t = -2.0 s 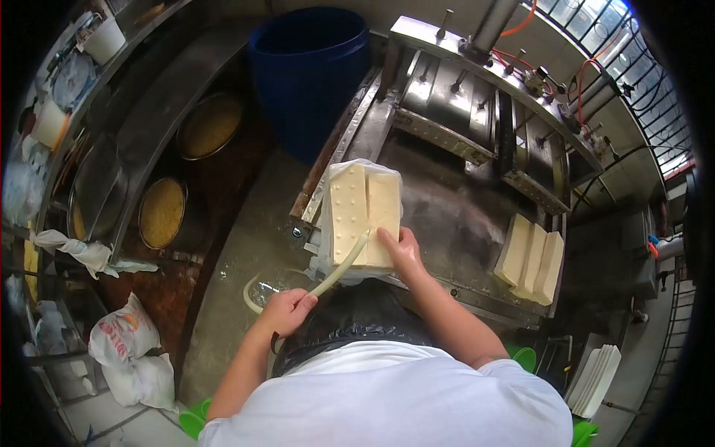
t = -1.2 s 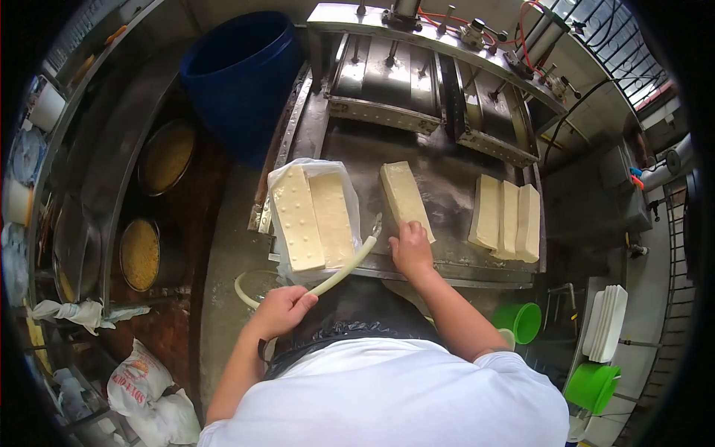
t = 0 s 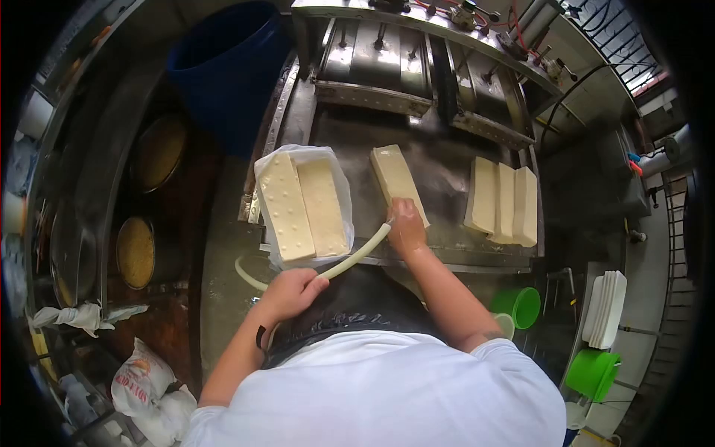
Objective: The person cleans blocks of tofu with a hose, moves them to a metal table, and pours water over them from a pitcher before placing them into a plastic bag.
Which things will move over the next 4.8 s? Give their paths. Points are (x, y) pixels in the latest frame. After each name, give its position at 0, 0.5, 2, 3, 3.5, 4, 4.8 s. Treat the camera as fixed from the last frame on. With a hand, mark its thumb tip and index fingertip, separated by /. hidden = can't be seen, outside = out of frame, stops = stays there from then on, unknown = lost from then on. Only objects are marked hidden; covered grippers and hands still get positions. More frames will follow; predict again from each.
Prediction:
right hand: (391, 209)/(394, 203) (419, 270)/(425, 269) (399, 234)/(405, 236) (409, 224)/(399, 237) (397, 238)/(396, 247) (386, 189)/(408, 162) (368, 189)/(358, 167)

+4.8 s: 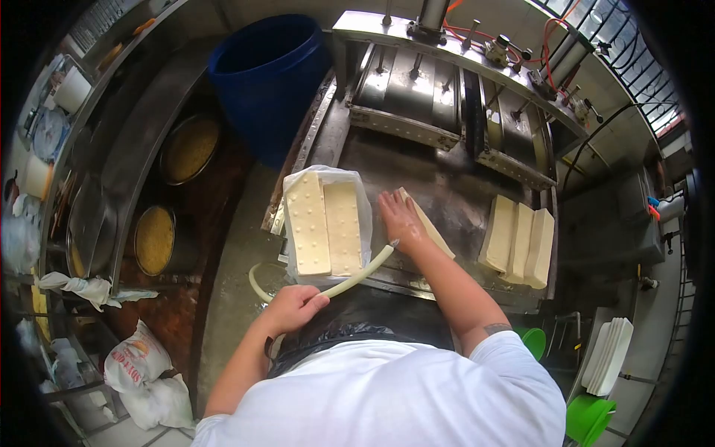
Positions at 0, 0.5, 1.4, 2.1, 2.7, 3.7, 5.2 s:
pale rubber water hose: (345, 285) (346, 282) (350, 284) (353, 286) (365, 289) (284, 284) (303, 249)
long tofu block: (422, 223) (419, 232) (419, 232) (418, 237) (489, 225) (502, 233) (502, 233)
left hand: (325, 297)/(318, 301) (326, 295)/(317, 300) (331, 293)/(319, 298) (333, 297)/(323, 300) (346, 299)/(334, 301) (272, 300)/(269, 308) (295, 263)/(302, 259)
right hand: (389, 216)/(382, 193) (395, 223)/(396, 217) (440, 228)/(441, 221) (410, 259)/(427, 224) (480, 231)/(504, 214) (288, 232)/(312, 184) (306, 238)/(319, 231)

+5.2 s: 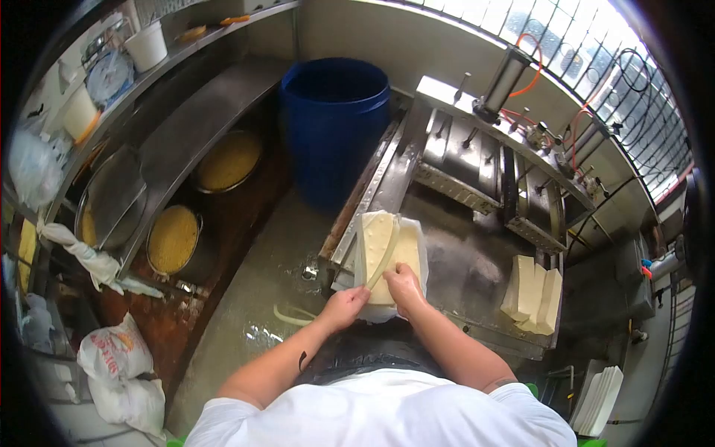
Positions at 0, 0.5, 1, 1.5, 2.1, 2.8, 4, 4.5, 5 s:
pale rubber water hose: (374, 278) (388, 277) (383, 290) (427, 306) (425, 309) (425, 326) (426, 328) (427, 310) (431, 324)
long dimpled tofu block: (379, 255) (385, 252) (449, 274) (466, 274) (464, 274) (464, 274) (464, 274) (463, 274) (462, 280)
left hand: (368, 289)/(367, 288) (379, 286)/(375, 280) (371, 300)/(369, 303) (410, 312)/(410, 307) (409, 314)/(402, 314) (410, 326)/(403, 327) (412, 328)/(405, 330) (413, 316)/(406, 317) (412, 328)/(406, 328)
right hand: (383, 268)/(389, 265) (392, 253)/(385, 259) (452, 283)/(459, 270) (462, 300)/(481, 283) (453, 286)/(470, 268) (467, 309)/(464, 316) (472, 308)/(467, 315) (459, 291)/(468, 283) (463, 279)/(472, 267)

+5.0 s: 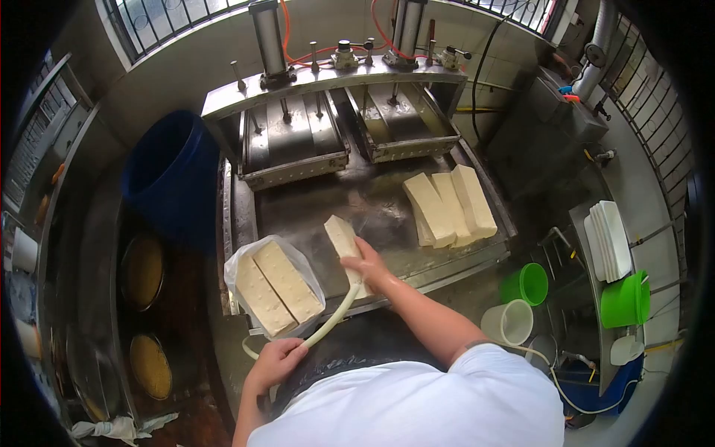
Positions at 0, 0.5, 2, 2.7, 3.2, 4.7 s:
pale rubber water hose: (325, 329) (355, 289) (284, 320) (256, 354) (266, 325) (324, 330)
long dimpled tofu block: (349, 255) (451, 202) stops
long tofu block: (288, 280) (288, 280) (288, 280) (284, 283) (285, 288) (338, 243)
left hand: (305, 347)/(306, 345) (337, 310)/(342, 309) (277, 337)/(281, 331) (253, 378)/(257, 372) (261, 336)/(248, 320) (308, 344)/(308, 347)
right hand: (341, 257)/(353, 234) (435, 213)/(447, 197) (327, 262)/(326, 261) (282, 283)/(293, 273) (285, 302)/(296, 297) (348, 271)/(352, 236)

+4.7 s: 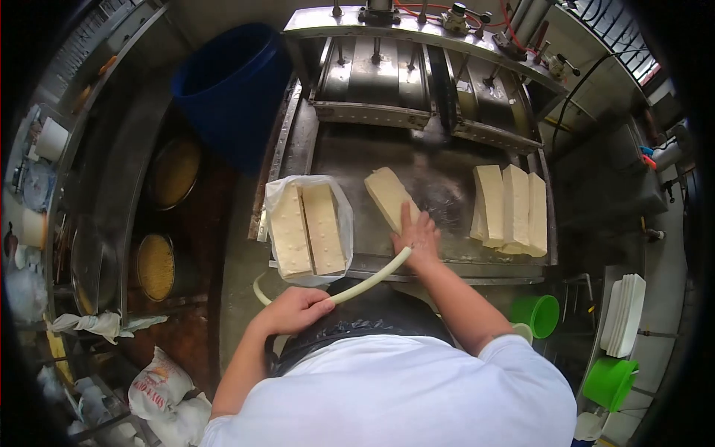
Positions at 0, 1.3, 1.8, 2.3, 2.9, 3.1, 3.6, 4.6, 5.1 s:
pale rubber water hose: (353, 292) (328, 274) (331, 277) (340, 291) (335, 286) (330, 283) (341, 280) (338, 283) (348, 279)
long tofu block: (394, 203) (382, 219) (382, 219) (382, 219) (364, 203) (387, 207) (392, 222) (401, 219) (401, 219)
left hand: (332, 302)/(329, 304) (313, 291)/(311, 298) (316, 292)/(312, 299) (318, 300)/(315, 305) (313, 300)/(311, 303) (310, 298)/(308, 303) (320, 294)/(318, 297) (315, 298)/(312, 303) (324, 293)/(322, 294)
right hand: (394, 236)/(410, 201) (356, 178)/(357, 177) (370, 173)/(375, 172) (417, 241)/(423, 241) (359, 217)/(378, 183) (396, 204)/(399, 196) (359, 182)/(364, 160) (405, 217)/(414, 196) (401, 167)/(406, 169)

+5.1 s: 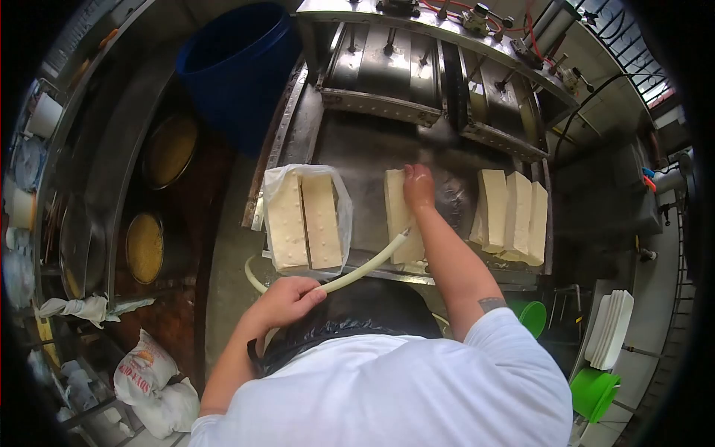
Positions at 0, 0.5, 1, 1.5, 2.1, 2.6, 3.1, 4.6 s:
pale rubber water hose: (347, 278) (353, 282) (348, 294) (354, 278) (266, 297) (284, 296) (306, 281) (322, 287)
long tofu block: (404, 216) (404, 216) (386, 208) (462, 207) stops
long tofu block: (322, 220) (322, 220) (322, 220) (322, 220) (320, 219) (318, 219) (361, 223) (375, 200)
left hand: (323, 291)/(319, 292) (327, 295)/(323, 295) (325, 304)/(318, 307) (331, 290)/(321, 293) (251, 318)/(252, 323) (265, 317)/(266, 321) (285, 297)/(284, 301) (303, 302)/(296, 306)
right hand: (406, 163)/(411, 166) (420, 250)/(425, 248) (378, 227)/(401, 193) (449, 209)/(475, 196) (320, 252)/(336, 216) (310, 222)/(313, 222) (379, 252)/(381, 223) (335, 194)/(330, 183)

